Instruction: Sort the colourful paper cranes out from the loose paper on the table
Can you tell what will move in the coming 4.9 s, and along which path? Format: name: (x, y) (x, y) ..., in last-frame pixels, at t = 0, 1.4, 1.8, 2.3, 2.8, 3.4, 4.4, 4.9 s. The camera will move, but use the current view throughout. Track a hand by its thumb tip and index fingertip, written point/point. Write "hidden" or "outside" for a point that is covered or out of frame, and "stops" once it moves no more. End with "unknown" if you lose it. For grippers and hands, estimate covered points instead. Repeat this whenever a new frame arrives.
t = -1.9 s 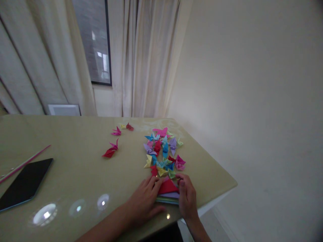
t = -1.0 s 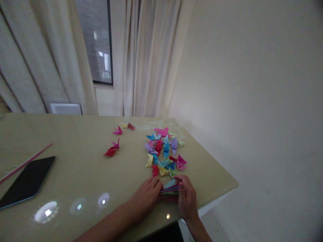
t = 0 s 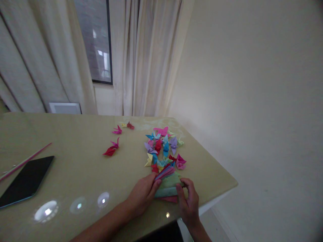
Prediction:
stack of folded coloured paper: (166, 176) (158, 177) (155, 176) (152, 176) (148, 170) (153, 175) (141, 172) (139, 172)
left hand: (161, 180)/(162, 180) (157, 187)/(157, 187) (159, 182)/(159, 179) (159, 177)/(160, 180) (151, 173)/(153, 170) (144, 174)/(149, 170) (155, 174)/(153, 174) (154, 171)/(151, 173)
right hand: (179, 184)/(179, 181) (166, 199)/(165, 162) (160, 194)/(165, 160) (164, 173)/(162, 170) (184, 164)/(183, 163) (173, 168)/(173, 167) (133, 195)/(139, 157) (129, 183)/(135, 154)

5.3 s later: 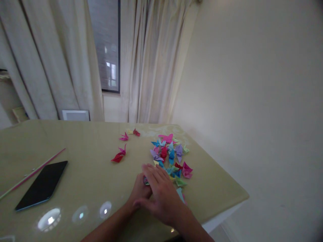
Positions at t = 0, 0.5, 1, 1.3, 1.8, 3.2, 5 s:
stack of folded coloured paper: (146, 180) (149, 174) (148, 177) (152, 181) (154, 183) (151, 178) (155, 186)
mint and pink folded papers: (181, 195) (181, 195) (156, 224) (156, 221) (166, 178) (167, 173) hidden
left hand: (161, 181)/(158, 181) (158, 174)/(155, 180) (156, 175)/(154, 180) (158, 181)/(158, 186) (167, 193)/(167, 181) (164, 181)/(161, 182) unknown
right hand: (141, 191)/(147, 162) (167, 192)/(168, 177) outside/(160, 219) (167, 220)/(162, 215) (169, 179)/(168, 165) (176, 170)/(175, 171) (146, 191)/(148, 165)

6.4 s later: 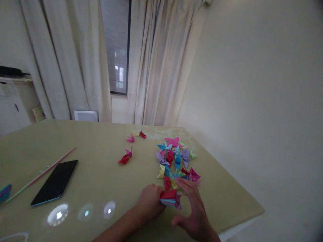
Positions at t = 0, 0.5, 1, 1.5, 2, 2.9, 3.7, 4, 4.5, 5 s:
stack of folded coloured paper: (170, 199) (174, 205) (179, 212) (174, 207) (176, 206) (174, 209) (173, 211) (174, 210) (176, 209) (174, 211)
magenta long-necked paper crane: (129, 153) (129, 153) (129, 153) (129, 153) (129, 153) (130, 152) (152, 159) stops
red folded origami piece: (124, 160) (124, 160) (124, 160) (124, 160) (124, 160) (126, 158) (136, 166) stops
left hand: (165, 201)/(165, 203) (175, 212)/(168, 205) (172, 209)/(178, 204) (168, 205)/(171, 199) (167, 199)/(168, 193) (130, 159)/(128, 154) (156, 184)/(156, 175) (165, 209)/(166, 208) (174, 199)/(173, 199) (168, 189)/(168, 191)
right hand: (172, 209)/(175, 184) (183, 209)/(177, 205) (179, 220)/(179, 208) (177, 221)/(178, 212) (178, 217)/(178, 209) (178, 219)/(176, 212) stops

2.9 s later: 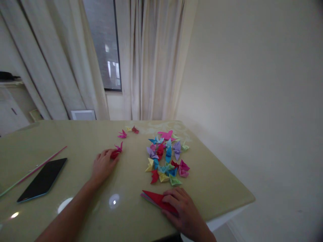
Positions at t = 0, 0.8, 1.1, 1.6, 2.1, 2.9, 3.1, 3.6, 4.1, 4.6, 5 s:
magenta long-necked paper crane: (119, 149) (137, 154) (137, 154) (137, 154) (137, 154) (137, 154) (137, 154) (137, 155) (137, 156) (145, 145) (145, 145)
red folded origami piece: (115, 154) (123, 162) (123, 162) (123, 162) (123, 162) (146, 174) (151, 175) (179, 151) (191, 159) stops
left hand: (119, 155)/(118, 151) (141, 178)/(144, 169) (150, 202)/(152, 201) (155, 193)/(156, 192) (151, 183)/(152, 185) (145, 169)/(149, 166) (149, 169)/(153, 168) (151, 147)/(151, 149) (138, 153)/(138, 154) (135, 132)/(136, 130) (125, 136)/(125, 137)
right hand: (163, 211)/(162, 204) (162, 214)/(163, 206) (161, 213)/(163, 205) (162, 212)/(163, 205) (162, 212)/(163, 205) (172, 197)/(169, 189) (164, 180)/(158, 172) (185, 157)/(182, 155) (194, 162)/(193, 162) (195, 161)/(195, 163) (197, 160)/(197, 162)

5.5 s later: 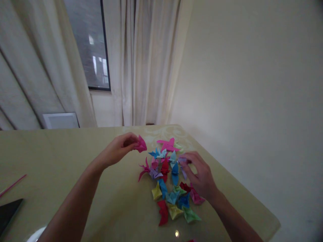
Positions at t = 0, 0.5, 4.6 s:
small magenta paper crane: (141, 145) (163, 140) (169, 165)
left hand: (139, 145)/(140, 144) (146, 142)/(144, 139) (137, 143)/(136, 142)
right hand: (184, 161)/(181, 156) (165, 141)/(164, 143) unknown

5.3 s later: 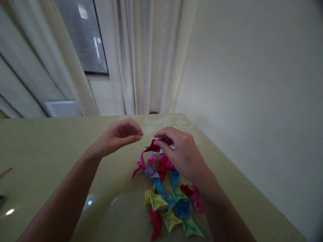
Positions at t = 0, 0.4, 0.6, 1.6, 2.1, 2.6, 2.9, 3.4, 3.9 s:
red folded origami piece: (209, 181) (209, 181) (209, 181) (209, 181) (201, 184) hidden hidden hidden hidden
dark red paper crane: (153, 147) (145, 200) (142, 215) (169, 207) (169, 207) hidden hidden hidden hidden
small red paper crane: (126, 129) (126, 129) (124, 129) (128, 179) (149, 211) (148, 227) (149, 227) (148, 226) (150, 223)
bunch of colourful paper cranes: (173, 204) (173, 204) (173, 204) (173, 204) (173, 204) (167, 213) (166, 213) (165, 210) (165, 211)
left hand: (140, 136)/(139, 132) (125, 138)/(125, 130) (126, 137)/(126, 132) (125, 180)/(128, 173) (140, 196)/(144, 185) (162, 222)/(161, 188) (162, 220)/(163, 190) (162, 226)/(161, 191) (163, 224)/(162, 190)
right hand: (156, 142)/(153, 139) (150, 190)/(143, 190) (144, 208)/(140, 205) (189, 211)/(184, 192) (200, 185)/(196, 174) (170, 224)/(168, 189) (165, 219)/(164, 184) (165, 222)/(164, 183) (163, 224)/(161, 184)

